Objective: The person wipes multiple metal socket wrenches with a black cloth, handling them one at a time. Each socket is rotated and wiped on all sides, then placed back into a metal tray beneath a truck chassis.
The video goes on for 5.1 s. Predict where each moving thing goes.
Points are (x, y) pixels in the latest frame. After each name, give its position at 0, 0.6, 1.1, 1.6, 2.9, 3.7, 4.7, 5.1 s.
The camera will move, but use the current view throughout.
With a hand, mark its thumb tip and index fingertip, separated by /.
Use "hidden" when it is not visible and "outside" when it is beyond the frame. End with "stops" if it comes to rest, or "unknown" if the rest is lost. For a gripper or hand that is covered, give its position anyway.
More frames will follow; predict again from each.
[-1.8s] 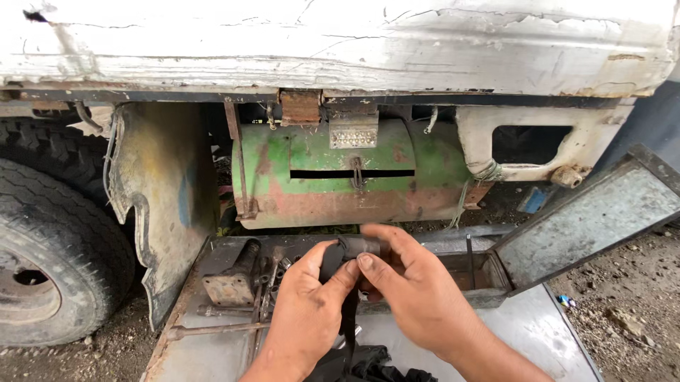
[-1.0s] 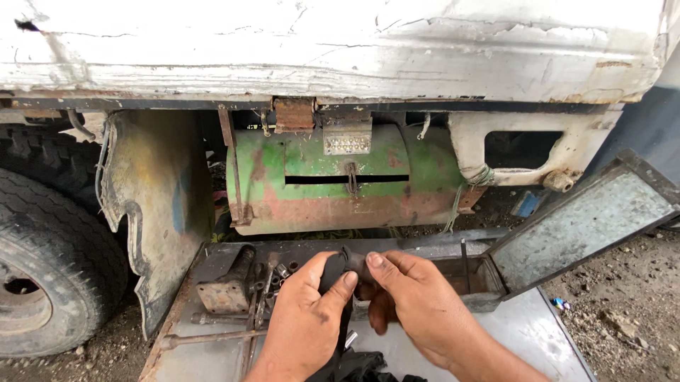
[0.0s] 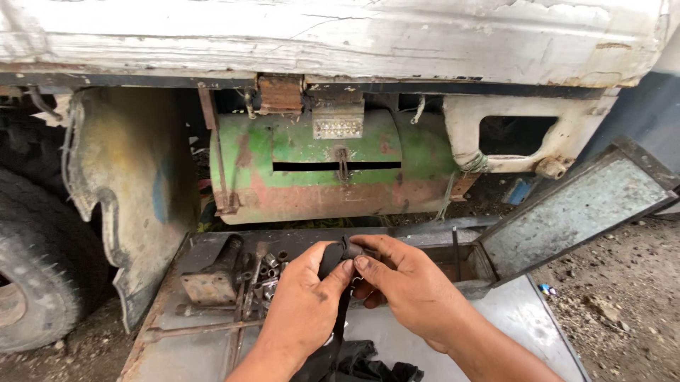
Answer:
large dark metal socket: (356, 251) (374, 257) (366, 256) (366, 249) (367, 241) (368, 245) (368, 244) (381, 252)
black wiping cloth: (334, 261) (351, 262) (345, 260) (343, 255) (341, 252) (341, 254) (342, 251) (362, 276)
left hand: (351, 263)/(355, 258) (369, 267)/(374, 262) (363, 260)/(370, 258) (363, 257)/(369, 256) (363, 254)/(369, 251) (362, 251)/(368, 250) (355, 247)/(348, 240) (361, 253)/(381, 257)
right hand: (360, 259)/(351, 248) (380, 236)/(362, 264) (374, 237)/(363, 261) (375, 229)/(361, 260) (373, 249)/(354, 246) (372, 262)/(367, 228) (379, 249)/(359, 244) (396, 242)/(376, 252)

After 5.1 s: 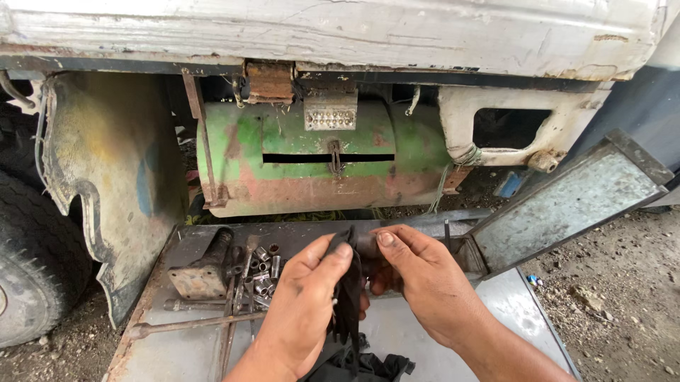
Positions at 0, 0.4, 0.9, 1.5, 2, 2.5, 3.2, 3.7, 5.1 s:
large dark metal socket: (368, 245) (367, 251) (364, 288) (359, 269) (359, 270) (378, 276) (375, 276) (364, 278) (359, 258)
black wiping cloth: (346, 270) (342, 260) (341, 288) (338, 280) (335, 284) (352, 282) (355, 291) (340, 286) (337, 273)
left hand: (346, 245)/(367, 250) (342, 256)/(353, 249) (338, 292)/(347, 277) (342, 287)/(348, 269) (363, 299)/(360, 268) (359, 305)/(375, 280) (364, 307)/(372, 285) (351, 301)/(364, 282) (346, 286)/(358, 280)
right hand: (383, 235)/(362, 244) (371, 260)/(352, 252) (366, 296)/(356, 284) (376, 271)/(356, 269) (376, 275)/(360, 263) (396, 250)/(378, 277) (386, 246)/(372, 287) (377, 261)/(370, 287) (381, 274)/(371, 252)

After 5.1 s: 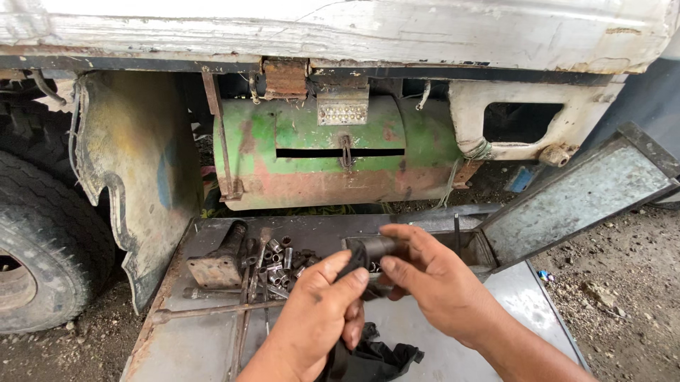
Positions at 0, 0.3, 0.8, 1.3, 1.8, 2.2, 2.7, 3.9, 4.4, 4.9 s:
large dark metal socket: (375, 248) (386, 267) (386, 268) (392, 271) (386, 271) (386, 256) (386, 253) (387, 260) stops
black wiping cloth: (355, 262) (365, 280) (367, 284) (369, 283) (366, 278) (366, 274) (369, 271) (367, 273) stops
left hand: (364, 274)/(375, 269) (378, 292)/(384, 293) (377, 297)/(388, 291) (383, 302)/(388, 295) (374, 295)/(387, 281) (373, 289)/(386, 279) (378, 289)/(386, 281) (374, 284)/(380, 279) stops
right hand: (396, 264)/(387, 243) (403, 243)/(385, 272) (400, 246)/(383, 269) (397, 247)/(380, 273) (398, 264)/(383, 269) (401, 260)/(385, 248) (401, 246)/(387, 259) (393, 262)/(383, 263) (388, 276)/(378, 254) (387, 279)/(375, 249)

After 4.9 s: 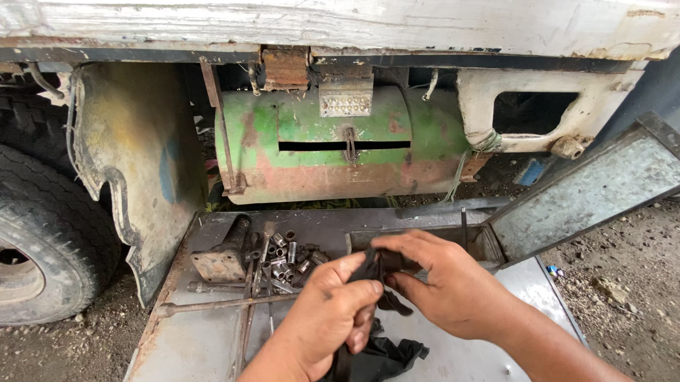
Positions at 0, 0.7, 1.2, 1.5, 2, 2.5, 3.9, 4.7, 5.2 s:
large dark metal socket: (393, 259) (400, 237) (386, 252) (388, 245) (386, 250) (381, 249) (384, 253) (382, 249) (387, 246)
black wiping cloth: (370, 272) (359, 251) (360, 254) (355, 262) (354, 261) (352, 260) (363, 275) (345, 266) (354, 273)
left hand: (379, 288)/(387, 279) (375, 266)/(378, 261) (371, 265)/(364, 244) (335, 250)/(351, 273) (351, 254)/(349, 238) (354, 256)/(350, 251) (386, 292)/(377, 250) (355, 264)/(347, 255) (356, 262)/(368, 254)
right hand: (394, 278)/(382, 247) (406, 235)/(400, 217) (397, 244)/(386, 246) (408, 233)/(401, 237) (401, 239)/(396, 240) (402, 240)/(394, 239) (404, 242)/(395, 239) (402, 248)/(398, 229) (401, 251)/(397, 231)

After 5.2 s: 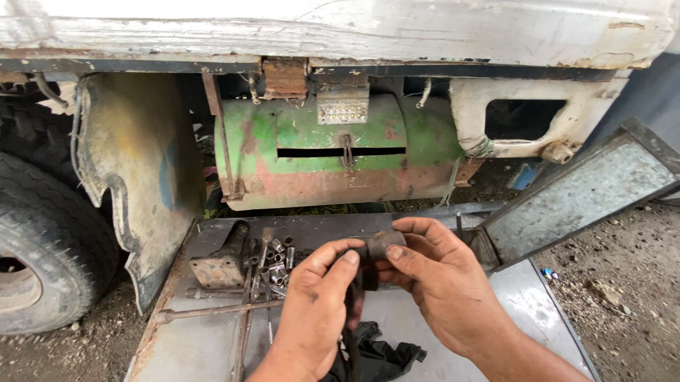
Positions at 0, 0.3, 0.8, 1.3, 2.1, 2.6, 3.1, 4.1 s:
large dark metal socket: (385, 245) (372, 248) (377, 248) (377, 252) (379, 251) (376, 258) stops
black wiping cloth: (354, 271) (340, 260) (346, 259) (346, 255) (345, 262) (342, 259) (336, 258) (342, 270)
left hand: (356, 260)/(367, 253) (351, 256)/(347, 246) (348, 252)/(358, 255) (354, 259)/(352, 261) (360, 262)/(361, 253) (359, 268)/(358, 264) (358, 255)/(357, 256) (360, 274)/(363, 265)
right hand: (398, 249)/(394, 230) (385, 257)/(380, 240) (393, 248)/(390, 236) (392, 249)/(385, 242) (396, 231)/(386, 249) (394, 247)/(382, 250) (396, 235)/(387, 254) (394, 240)/(386, 255)

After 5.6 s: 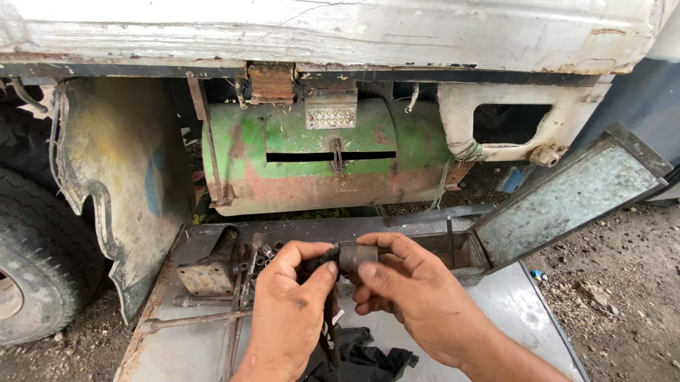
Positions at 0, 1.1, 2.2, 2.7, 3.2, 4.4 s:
large dark metal socket: (358, 257) (363, 273) (351, 265) (352, 256) (356, 260) (406, 243)
black wiping cloth: (320, 267) (330, 285) (314, 276) (315, 271) (322, 272) (293, 242)
left hand: (335, 268)/(335, 259) (341, 279)/(340, 268) (331, 268)/(331, 268) (334, 267)/(334, 262) (331, 279)/(337, 259) (296, 248)/(292, 241)
right hand: (369, 262)/(356, 248) (378, 250)/(362, 278) (355, 276)/(340, 262) (361, 270)/(354, 241) (373, 257)/(359, 268) (398, 250)/(406, 237)

